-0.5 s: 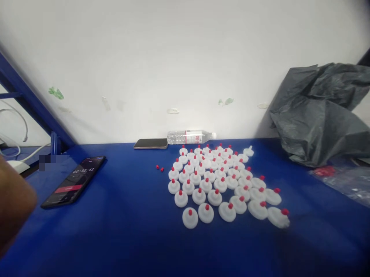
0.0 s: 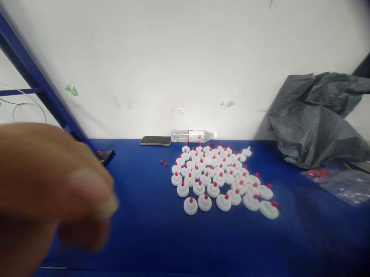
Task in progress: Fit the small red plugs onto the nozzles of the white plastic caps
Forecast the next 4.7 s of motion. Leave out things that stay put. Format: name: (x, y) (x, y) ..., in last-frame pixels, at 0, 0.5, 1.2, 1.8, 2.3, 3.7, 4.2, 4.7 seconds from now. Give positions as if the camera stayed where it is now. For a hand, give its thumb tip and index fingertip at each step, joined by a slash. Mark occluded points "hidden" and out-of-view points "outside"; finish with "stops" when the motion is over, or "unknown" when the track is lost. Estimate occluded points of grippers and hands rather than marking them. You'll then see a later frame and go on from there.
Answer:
white plastic nozzle cap: (180, 162) (180, 162) (179, 159) (193, 158) (241, 125) (257, 162) stops
white plastic nozzle cap: (176, 169) (176, 169) (176, 169) (176, 169) (176, 169) (176, 169) (176, 161) (200, 163)

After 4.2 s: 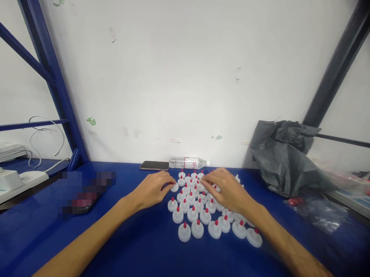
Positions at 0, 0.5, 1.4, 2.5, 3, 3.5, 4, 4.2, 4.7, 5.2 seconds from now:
white plastic nozzle cap: (174, 187) (195, 189) (239, 166) (241, 196) stops
white plastic nozzle cap: (172, 205) (172, 205) (172, 205) (174, 205) (189, 187) (195, 193) (212, 170) (242, 161) (247, 177) (244, 185)
small red plug: (172, 199) (172, 199) (172, 199) hidden (184, 185) hidden hidden hidden hidden hidden
left hand: (172, 184)/(176, 187) (181, 190)/(190, 188) (164, 175)/(166, 178) (177, 197)/(166, 203) (183, 184)/(181, 188) (189, 191)/(183, 203) (176, 169)/(166, 183) (167, 168)/(159, 178) (171, 188)/(172, 192) (171, 191)/(172, 193)
right hand: (203, 182)/(201, 186) (191, 198)/(187, 184) (234, 167)/(234, 167) (220, 173)/(233, 185) (190, 206)/(186, 178) (191, 201)/(190, 191) (213, 171)/(210, 166) (240, 161)/(239, 158) (245, 174)/(248, 176) unknown

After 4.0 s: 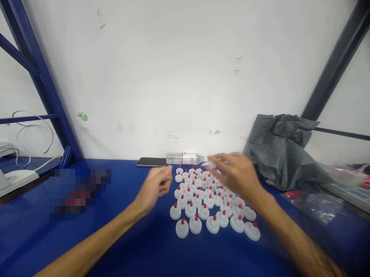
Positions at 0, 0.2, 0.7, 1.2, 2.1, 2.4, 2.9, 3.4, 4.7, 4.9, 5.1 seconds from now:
white plastic nozzle cap: (209, 165) (240, 155) (246, 172) (242, 180) (242, 180) (242, 180) (242, 180) (242, 180) (242, 180) (242, 180) hidden
white plastic nozzle cap: (175, 212) (175, 212) (175, 212) (175, 212) (190, 183) (193, 189) (240, 167) (248, 189) stops
white plastic nozzle cap: (182, 229) (182, 229) (182, 229) (182, 229) (182, 229) (182, 229) (182, 229) (182, 229) (188, 190) (189, 185) (217, 164)
small red plug: (175, 205) (175, 205) (175, 205) (175, 205) (184, 182) hidden hidden hidden hidden hidden hidden
left hand: (172, 165)/(162, 179) (163, 164)/(155, 175) (168, 184)/(169, 189) (167, 187)/(169, 189) (182, 182)/(184, 184) (186, 187)/(184, 196) (172, 182)/(172, 187) (165, 189)/(168, 192) (184, 183)/(176, 196) (183, 175)/(173, 191) (159, 160)/(151, 175)
right hand: (210, 166)/(207, 161) (238, 156)/(236, 153) (243, 169)/(245, 170) unknown

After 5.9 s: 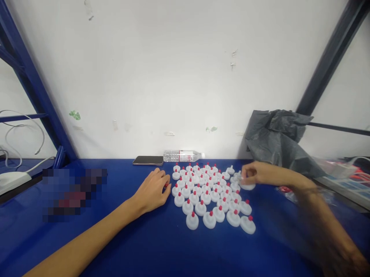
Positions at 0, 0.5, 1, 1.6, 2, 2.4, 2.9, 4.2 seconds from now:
white plastic nozzle cap: (247, 184) (246, 195) (246, 195) (246, 195) (246, 195) (246, 195) (246, 195) hidden
white plastic nozzle cap: (176, 168) (176, 168) (176, 167) (195, 179) (194, 183) (244, 153) (262, 186) hidden
white plastic nozzle cap: (176, 191) (176, 191) (176, 191) (176, 191) (176, 191) (176, 191) (176, 191) (183, 179)
left hand: (169, 183)/(166, 189) (164, 188)/(166, 191) (178, 163)/(177, 165) (189, 177)/(190, 179) (191, 177)/(182, 191) (167, 169)/(163, 177) (164, 182)/(164, 184) (180, 173)/(178, 180)
right hand: (240, 183)/(247, 183) (233, 172)/(245, 179) (228, 160)/(230, 165) (190, 189)/(183, 171) (189, 190)/(184, 182) (239, 152)/(236, 151) (256, 180)/(259, 180) (202, 179)/(195, 167)

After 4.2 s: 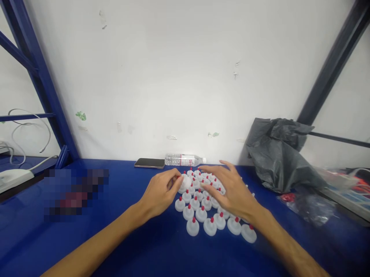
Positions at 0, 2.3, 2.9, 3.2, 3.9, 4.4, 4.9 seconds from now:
white plastic nozzle cap: (184, 183) (248, 188) hidden hidden hidden hidden hidden
white plastic nozzle cap: (180, 205) (180, 205) (187, 191) (195, 192) (230, 176) (229, 184) hidden
left hand: (182, 177)/(180, 184) (159, 181)/(157, 186) (183, 185)/(179, 191) (189, 191)/(187, 196) (167, 190)/(168, 193) (170, 186)/(172, 188) (175, 184)/(182, 175)

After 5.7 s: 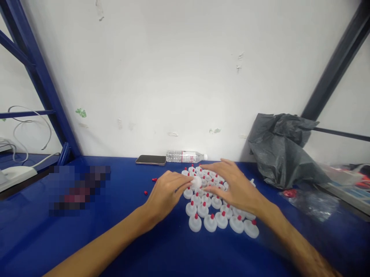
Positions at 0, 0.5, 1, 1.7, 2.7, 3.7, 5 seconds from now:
white plastic nozzle cap: (196, 183) (199, 177) (228, 174) hidden hidden hidden hidden
white plastic nozzle cap: (183, 184) (183, 184) (183, 184) (182, 177) (214, 170) hidden hidden
white plastic nozzle cap: (188, 193) (188, 193) (188, 193) (188, 193) (188, 193) (191, 183) (238, 180)
left hand: (189, 183)/(194, 182) (183, 178)/(182, 188) (169, 181)/(173, 183) (178, 177)/(181, 178) (182, 175)/(173, 190) (185, 183)/(187, 184) (178, 188)/(183, 189)
right hand: (205, 186)/(198, 169) (207, 179)/(201, 171) (225, 168)/(226, 169) (219, 173)/(218, 172) (217, 171)/(211, 165) (208, 180)/(205, 172) (233, 176)/(234, 180)

